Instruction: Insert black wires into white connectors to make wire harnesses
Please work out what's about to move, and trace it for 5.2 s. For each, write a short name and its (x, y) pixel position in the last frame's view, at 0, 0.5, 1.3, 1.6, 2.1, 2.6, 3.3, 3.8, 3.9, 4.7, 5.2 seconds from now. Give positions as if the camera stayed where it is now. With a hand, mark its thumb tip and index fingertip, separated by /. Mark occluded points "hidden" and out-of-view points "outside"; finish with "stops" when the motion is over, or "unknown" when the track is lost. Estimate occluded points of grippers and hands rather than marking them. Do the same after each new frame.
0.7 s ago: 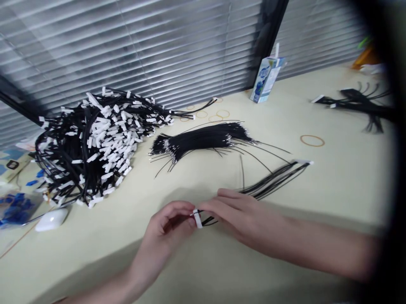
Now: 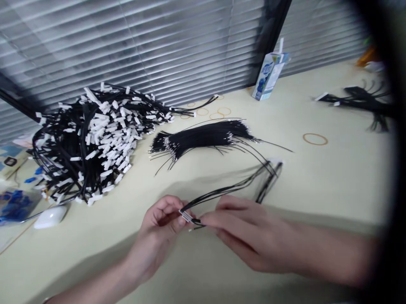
black wire harness with white connectors: (232, 189) (236, 201) (240, 192) (241, 192) (242, 192) (245, 195) (249, 194) (251, 193) (251, 191) (248, 192) (250, 196)
single black wire: (235, 215) (236, 233) (244, 223) (243, 225) (244, 227) (245, 228) (256, 223) (260, 221) (259, 221) (245, 196) (256, 194)
left hand: (188, 215)/(183, 209) (188, 216)/(183, 207) (191, 221)/(190, 212) (190, 224)/(190, 215) (192, 225)/(190, 216) (194, 230)/(194, 222) (195, 229)/(193, 222) (196, 223)/(193, 215) (194, 224)/(193, 215) stops
right hand: (220, 228)/(205, 223) (216, 266)/(202, 243) (218, 220)/(212, 226) (218, 223)/(215, 230) (219, 226)/(220, 233) (221, 230)/(223, 239) (215, 233)/(217, 234) (214, 227)/(210, 227) (213, 224)/(212, 226) (216, 228)/(212, 229) (217, 228)/(216, 231)

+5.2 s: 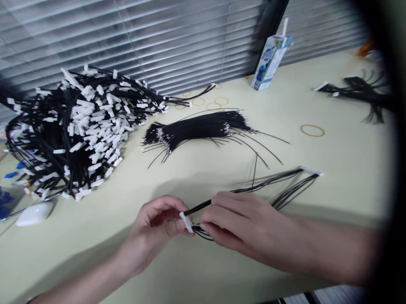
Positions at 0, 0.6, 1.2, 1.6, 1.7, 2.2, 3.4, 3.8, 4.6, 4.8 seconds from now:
black wire harness with white connectors: (246, 189) (246, 190) (248, 235) (267, 256) (269, 260) (277, 265) (246, 223) (198, 221) (251, 179) (246, 186)
single black wire: (252, 187) (250, 191) (258, 230) (269, 258) (269, 261) (272, 258) (255, 216) hidden hidden hidden
single black wire: (254, 150) (254, 150) (254, 150) (254, 150) (254, 150) (245, 156) hidden (202, 201) (192, 205) (195, 209)
left hand: (186, 221)/(186, 211) (188, 226)/(187, 215) (190, 231)/(190, 222) (190, 242)/(188, 231) (189, 240)/(189, 230) (189, 231)/(190, 222) (184, 211)/(181, 204) (179, 212)/(176, 203) (180, 216)/(176, 207) (181, 216)/(175, 208)
right hand: (210, 223)/(209, 226) (210, 228)/(206, 228) (237, 156)/(242, 166) (261, 148)/(268, 153) (262, 149)/(266, 153) (244, 161)/(240, 162) (227, 140)/(215, 149) (220, 222)/(206, 221) (214, 220)/(198, 218) (207, 225)/(194, 220)

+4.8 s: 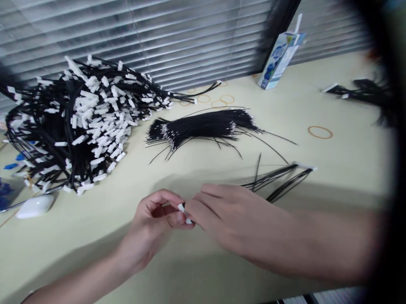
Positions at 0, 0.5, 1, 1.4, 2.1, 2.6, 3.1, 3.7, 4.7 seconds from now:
black wire harness with white connectors: (257, 185) (214, 231) (260, 235) (259, 236) (209, 225) (203, 223) (264, 186) (260, 258) (219, 222)
single black wire: (230, 144) (230, 144) (232, 145) (212, 145) (229, 165) (229, 165) (232, 175) hidden hidden
single black wire: hidden hidden hidden hidden (172, 183) (172, 183) (172, 183) (173, 186) (215, 174)
left hand: (188, 213)/(182, 205) (190, 220)/(187, 211) (191, 228)/(189, 215) (189, 220)/(187, 209) (185, 212)/(182, 203) (187, 215)/(183, 204) (189, 216)/(184, 207) (204, 284)/(210, 274) (180, 213)/(177, 205)
right hand: (215, 223)/(201, 218) (212, 213)/(210, 218) (243, 151)/(234, 153) (221, 150)/(214, 149) (204, 210)/(200, 212) (207, 212)/(209, 216) (203, 217)/(203, 222) (191, 229)/(181, 226) (203, 202)/(205, 204)

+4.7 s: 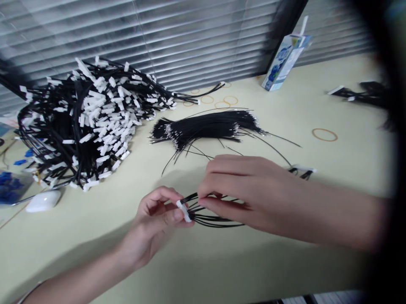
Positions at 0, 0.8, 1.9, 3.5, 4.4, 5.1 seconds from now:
black wire harness with white connectors: (222, 220) (207, 225) (249, 224) (233, 216) (222, 222) (210, 223)
single black wire: hidden (207, 160) (208, 167) (228, 178) (243, 162) (240, 167)
left hand: (184, 211)/(181, 203) (188, 216)/(184, 206) (190, 223)/(187, 212) (188, 210)/(184, 202) (186, 212)/(183, 203) (190, 216)/(185, 206)
right hand: (207, 200)/(208, 203) (208, 211)/(203, 215) (218, 164)/(214, 165) (217, 190)/(224, 197) (219, 198)/(208, 204) (208, 209)/(206, 212)

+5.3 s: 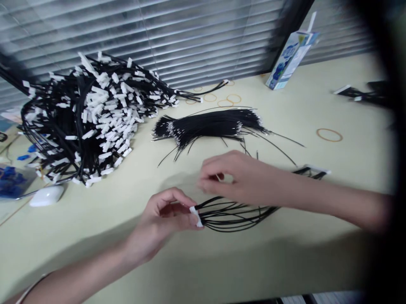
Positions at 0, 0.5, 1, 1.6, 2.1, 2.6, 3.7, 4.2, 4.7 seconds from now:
black wire harness with white connectors: (247, 216) (246, 211) (240, 207) (212, 215) (209, 213) (210, 213) (253, 172) (252, 174) (215, 210)
single black wire: (190, 147) (187, 150) (200, 160) (236, 168) (239, 169) (238, 170) (236, 170) (234, 172) (213, 187)
left hand: (196, 220)/(192, 210) (195, 215)/(191, 206) (189, 207)/(185, 197) (189, 206)/(184, 197) (189, 207)/(185, 198) (188, 206)/(185, 197) (187, 203)/(181, 193) (188, 208)/(183, 194) (188, 208)/(181, 194)
right hand: (199, 181)/(208, 187) (189, 148)/(190, 152) (201, 156)/(197, 157) (209, 199)/(200, 203) (220, 204)/(208, 207) (218, 202)/(206, 204) (205, 200)/(194, 199) (202, 203)/(193, 206) (207, 198)/(200, 197)

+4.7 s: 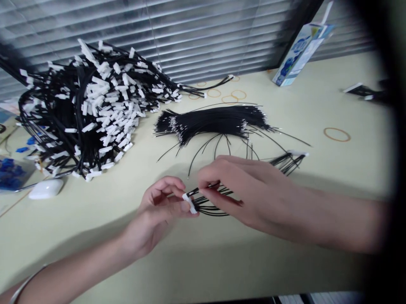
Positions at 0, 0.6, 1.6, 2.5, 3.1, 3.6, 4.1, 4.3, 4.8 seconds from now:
black wire harness with white connectors: (219, 208) (212, 210) (242, 215) (226, 208) (222, 209) (211, 216) (250, 208) (250, 207) (246, 201)
single black wire: (200, 149) (200, 149) (200, 149) (213, 183) (215, 186) (231, 167) hidden hidden hidden
single black wire: hidden hidden hidden hidden (215, 144) (215, 144) (214, 153) (213, 156) (226, 154)
left hand: (191, 205)/(184, 190) (190, 203)/(184, 188) (200, 222)/(195, 202) (190, 201)/(186, 189) (190, 204)/(184, 190) (193, 211)/(187, 196) (202, 224)/(196, 203) (202, 221)/(196, 203) (194, 206)/(190, 192)
right hand: (213, 195)/(206, 193) (214, 194)/(205, 195) (206, 177)/(204, 180) (211, 186)/(210, 191) (207, 190)/(210, 195) (210, 200)/(206, 206) (219, 161)/(212, 160) (217, 160)/(215, 165) (217, 154)/(208, 155)

